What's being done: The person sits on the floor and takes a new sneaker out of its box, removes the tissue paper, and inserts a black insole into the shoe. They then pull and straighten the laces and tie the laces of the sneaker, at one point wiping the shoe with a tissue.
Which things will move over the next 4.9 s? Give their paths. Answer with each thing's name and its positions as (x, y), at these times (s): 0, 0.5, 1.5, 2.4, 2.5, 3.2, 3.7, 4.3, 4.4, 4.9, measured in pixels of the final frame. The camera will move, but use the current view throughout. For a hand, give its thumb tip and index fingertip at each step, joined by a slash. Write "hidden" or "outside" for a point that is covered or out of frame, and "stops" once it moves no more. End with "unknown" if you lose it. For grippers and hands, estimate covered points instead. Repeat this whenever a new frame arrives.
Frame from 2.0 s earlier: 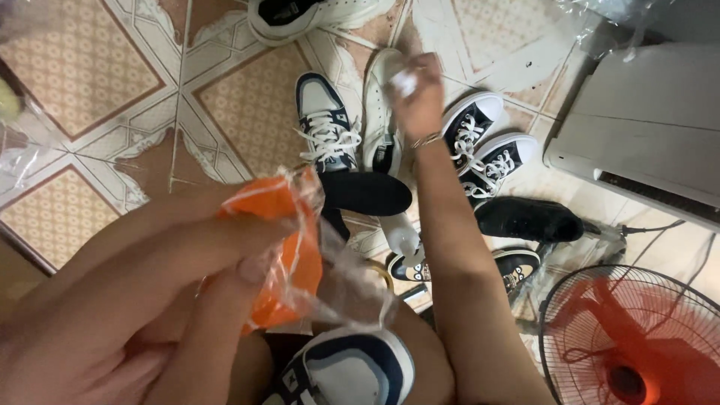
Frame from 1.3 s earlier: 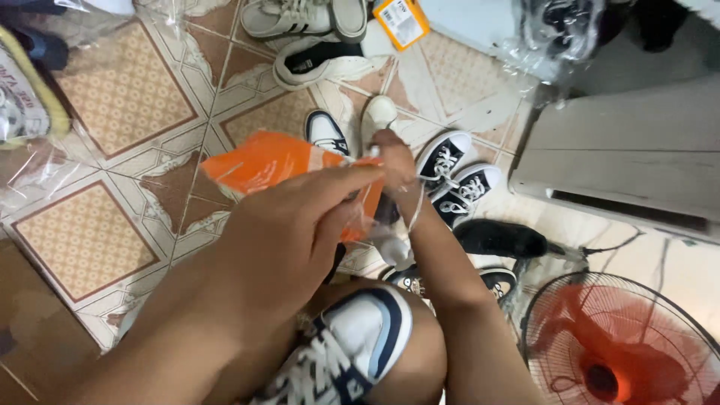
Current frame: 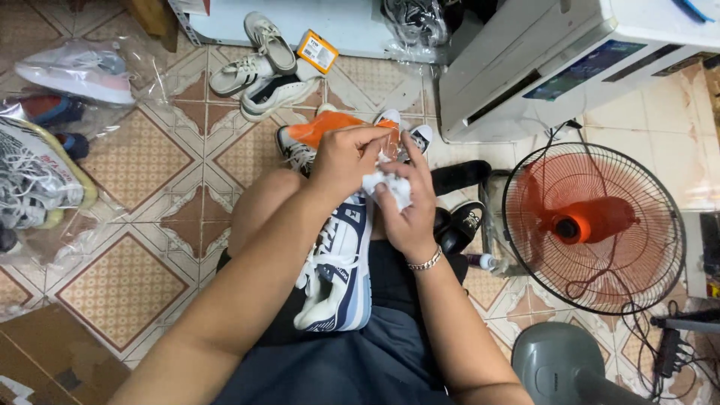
orange and clear plastic wrapper: (326, 126) (344, 121) (368, 105) (338, 126) (334, 128) (338, 129) (327, 137) (334, 131) (333, 127) (368, 99)
crumpled white tissue: (389, 188) (370, 206) (401, 168) (399, 168) (394, 167) (391, 165) (388, 155) (383, 153) (391, 156) (396, 157)
left hand: (381, 140)/(388, 129) (385, 143)/(385, 126) (384, 169)/(406, 140) (378, 166)/(399, 143) (376, 167)/(397, 142) (384, 163)/(397, 137) (383, 162)/(391, 131) (382, 160)/(396, 130) (380, 161)/(395, 133) (379, 168)/(408, 139)
right hand: (382, 185)/(386, 166) (366, 207)/(365, 184) (397, 168)/(409, 158) (390, 172)/(404, 153) (381, 174)/(401, 148) (392, 170)/(399, 150) (386, 164)/(392, 140) (390, 168)/(390, 139) (389, 162)/(399, 140) (382, 159)/(406, 144)

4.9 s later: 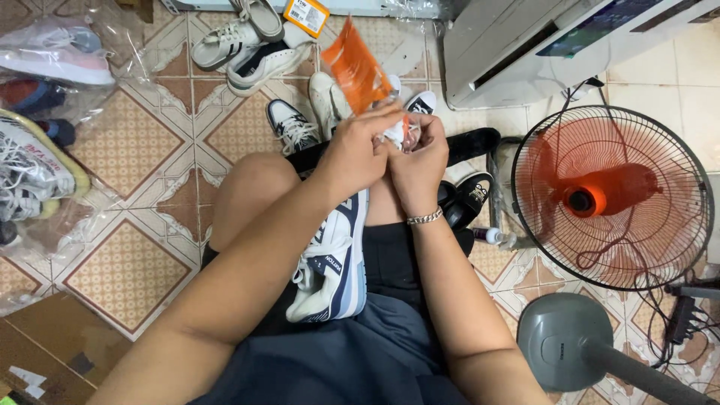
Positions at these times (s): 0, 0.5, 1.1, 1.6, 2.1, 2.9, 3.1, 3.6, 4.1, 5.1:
orange and clear plastic wrapper: (359, 70) (355, 83) (365, 76) (500, 167) (494, 238) (420, 225) stops
white and navy sneaker: (333, 254) (333, 254) (333, 254) (333, 254) (333, 254) (358, 209) (358, 208) (364, 209) (301, 221) (371, 258)
left hand: (377, 146)/(406, 112) (379, 138)/(399, 108) (378, 141)/(407, 111) (414, 141)/(422, 122) (384, 191)/(389, 166) (383, 248)/(360, 207) (381, 248)/(364, 209) (344, 247)/(372, 201) (274, 254)/(287, 245) (344, 339)/(329, 254)
right hand: (380, 136)/(405, 118) (391, 134)/(401, 116) (406, 113)/(412, 103) (512, 174)/(513, 171) (518, 252)/(512, 251) (403, 267)/(413, 262) (396, 276)/(400, 271) (440, 239)/(449, 232) (467, 222)/(467, 218) (461, 180)/(428, 177)

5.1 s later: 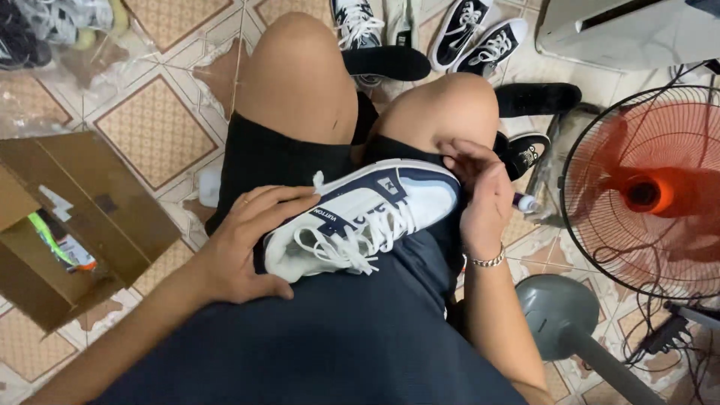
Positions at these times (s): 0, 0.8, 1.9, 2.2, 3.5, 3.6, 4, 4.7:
white and navy sneaker: (360, 219) (429, 181) (350, 220) (296, 235) (357, 193) (373, 177) (389, 141) (318, 145)
black insole: (380, 63) (380, 63) (380, 63) (380, 63) (578, 46) (670, 116) (464, 196) (476, 207)
left hand: (301, 295)/(314, 199) (316, 284)/(364, 216) (333, 234)/(347, 185) (317, 249)/(322, 210) (330, 226)/(317, 220) (337, 228)/(334, 225) (350, 205)/(345, 203) (330, 237)/(313, 241)
right hand: (498, 163)/(461, 146) (546, 120)/(514, 114) (706, 209)/(682, 197) (615, 196)/(594, 191) (563, 61)/(611, 57) (688, 102)/outside (475, 168)/(484, 153) (499, 176)/(495, 128)

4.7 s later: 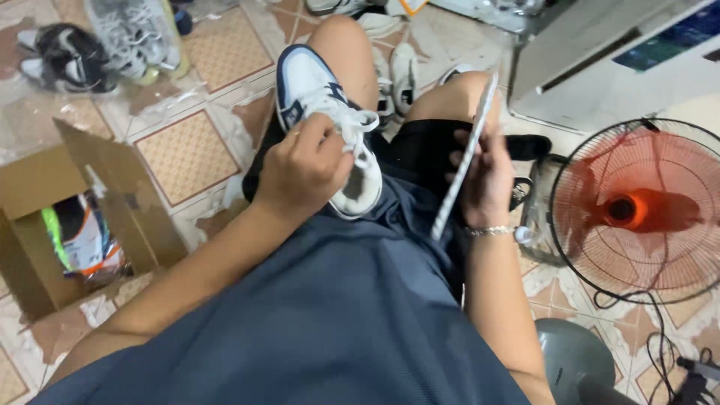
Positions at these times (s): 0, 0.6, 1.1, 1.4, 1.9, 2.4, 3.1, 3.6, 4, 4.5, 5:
white and navy sneaker: (330, 129) (310, 114) (283, 136) (282, 136) (291, 130) (303, 124) (320, 153) (326, 156) (319, 154) stops
black insole: (466, 155) (385, 208) (352, 192) (357, 191) (379, 227) (358, 227) (374, 227) (388, 238) (374, 229) (371, 225) (362, 231)
left hand: (350, 151)/(336, 152) (340, 155)/(345, 145) (335, 164)/(332, 156) (335, 156)/(332, 152) (339, 163)/(333, 160) (343, 165)/(339, 158) (306, 117)/(296, 101) (252, 95)/(285, 78) (242, 92)/(275, 77) (246, 94)/(282, 76) (246, 91)/(281, 77)
right hand: (481, 139)/(473, 113) (389, 231)/(394, 180) (344, 192)/(356, 190) (345, 192)/(357, 169) (345, 198)/(351, 185) (363, 198)/(344, 175) (383, 188)/(356, 168) (390, 173)/(360, 164) (372, 162)/(341, 159) (397, 146)/(339, 150) (368, 155)/(335, 155)

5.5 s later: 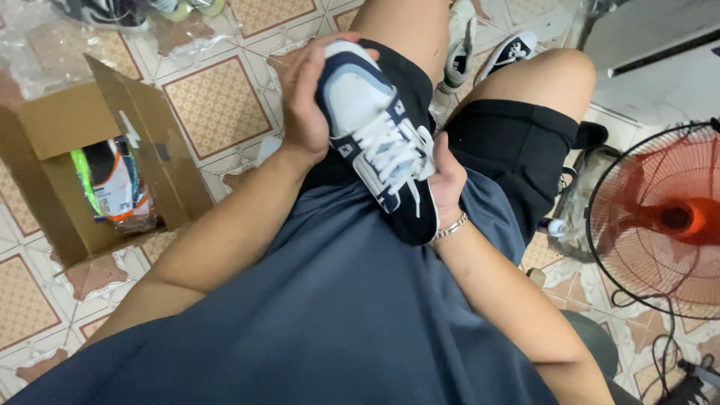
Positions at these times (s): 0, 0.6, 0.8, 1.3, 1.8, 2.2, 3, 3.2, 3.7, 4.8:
black insole: (414, 216) (403, 214) (399, 208) (398, 212) (417, 197) (411, 185) (419, 180) (421, 179) hidden hidden
left hand: (314, 50)/(355, 37) (303, 50)/(344, 42) (302, 45)/(345, 39) (301, 45)/(344, 38) (299, 48)/(334, 46) (298, 47)/(332, 46) (304, 43)/(335, 48) stops
right hand: (440, 135)/(390, 129) (436, 152)/(389, 141) (424, 146)/(380, 136) (426, 156)/(382, 144) (405, 198)/(397, 173) (414, 186)/(421, 183) (423, 181)/(425, 185) (422, 188)/(425, 183) (439, 169)/(438, 170) (427, 182)/(428, 184)

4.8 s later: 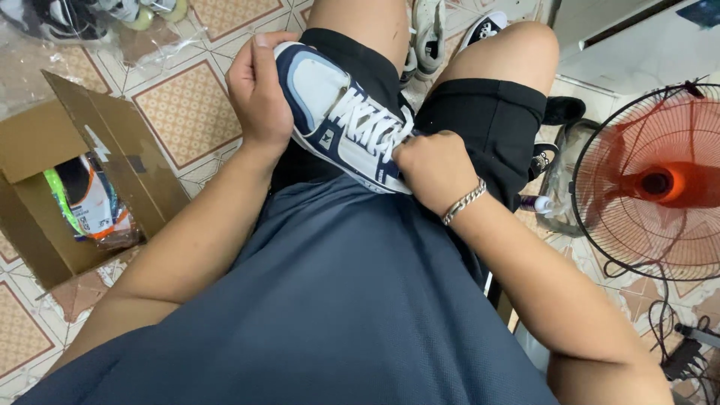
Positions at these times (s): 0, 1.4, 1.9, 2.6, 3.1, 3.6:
white and navy sneaker: (347, 118) (346, 121) (345, 123) (349, 128) (354, 137) (357, 134)
left hand: (258, 39)/(292, 42) (254, 35)/(292, 39) (256, 35)/(295, 41) (266, 41)/(298, 47) (281, 47)/(302, 52) (287, 43)/(307, 49)
right hand: (410, 165)/(411, 167) (394, 162)/(389, 157) (390, 170)/(389, 154) (398, 167)/(396, 157) (416, 179)/(451, 157) (414, 177)/(443, 156)

